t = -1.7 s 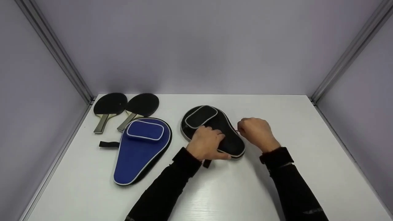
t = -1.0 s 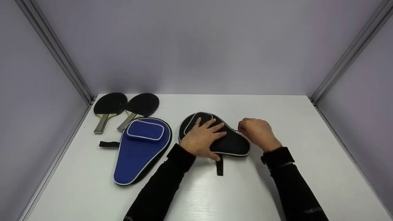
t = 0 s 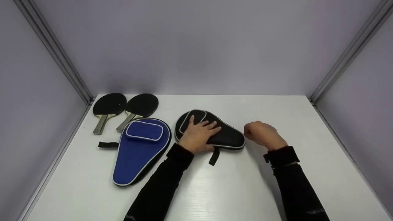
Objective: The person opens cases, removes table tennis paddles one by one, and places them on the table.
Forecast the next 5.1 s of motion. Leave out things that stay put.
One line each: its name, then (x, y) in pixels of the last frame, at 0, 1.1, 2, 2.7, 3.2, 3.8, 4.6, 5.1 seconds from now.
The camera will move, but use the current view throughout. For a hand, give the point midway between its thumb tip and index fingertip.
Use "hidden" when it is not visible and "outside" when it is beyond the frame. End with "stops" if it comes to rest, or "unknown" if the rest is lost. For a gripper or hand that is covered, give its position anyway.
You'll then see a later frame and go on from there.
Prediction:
black paddle case with white piping: (208, 131) (208, 131) (208, 134) (214, 151) (215, 152) (213, 150) (216, 136) (206, 134)
right hand: (248, 135) (244, 155) (235, 143) (235, 134) (235, 135) (236, 136) (239, 133) (241, 132)

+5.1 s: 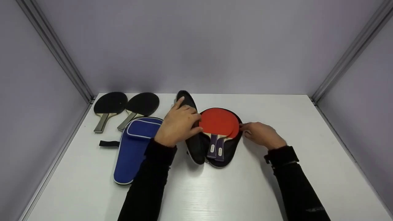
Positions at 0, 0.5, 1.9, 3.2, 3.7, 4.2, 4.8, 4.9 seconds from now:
red table tennis paddle: (217, 128) (217, 128) (216, 127) (219, 115) (235, 98) (259, 95) (284, 98) (289, 99)
left hand: (202, 124) (196, 130) stops
right hand: (242, 131) (241, 132) (215, 152) (225, 125) (249, 106) (273, 101) (298, 101) (304, 101)

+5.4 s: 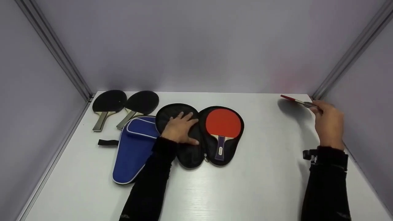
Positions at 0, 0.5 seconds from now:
right hand: (311, 103) (306, 114)

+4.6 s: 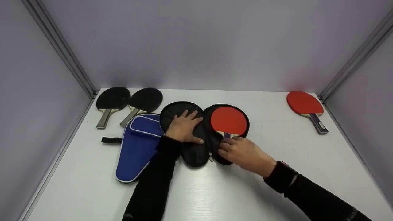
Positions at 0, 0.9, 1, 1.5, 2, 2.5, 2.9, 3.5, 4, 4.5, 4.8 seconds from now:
red table tennis paddle: (228, 126) (236, 113) (238, 113) (247, 107) (260, 105) (273, 103) (276, 102) (275, 102) (274, 106) stops
right hand: (226, 148) (246, 122) (248, 119) (264, 112) (276, 110) (287, 107) (288, 110) (281, 115) (279, 126) (279, 126) (266, 126)

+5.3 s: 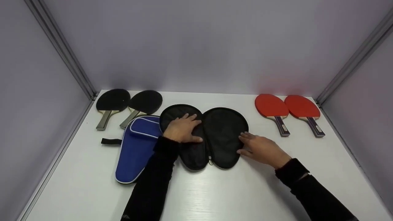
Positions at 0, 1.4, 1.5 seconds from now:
left hand: (202, 129) (177, 102) (179, 100)

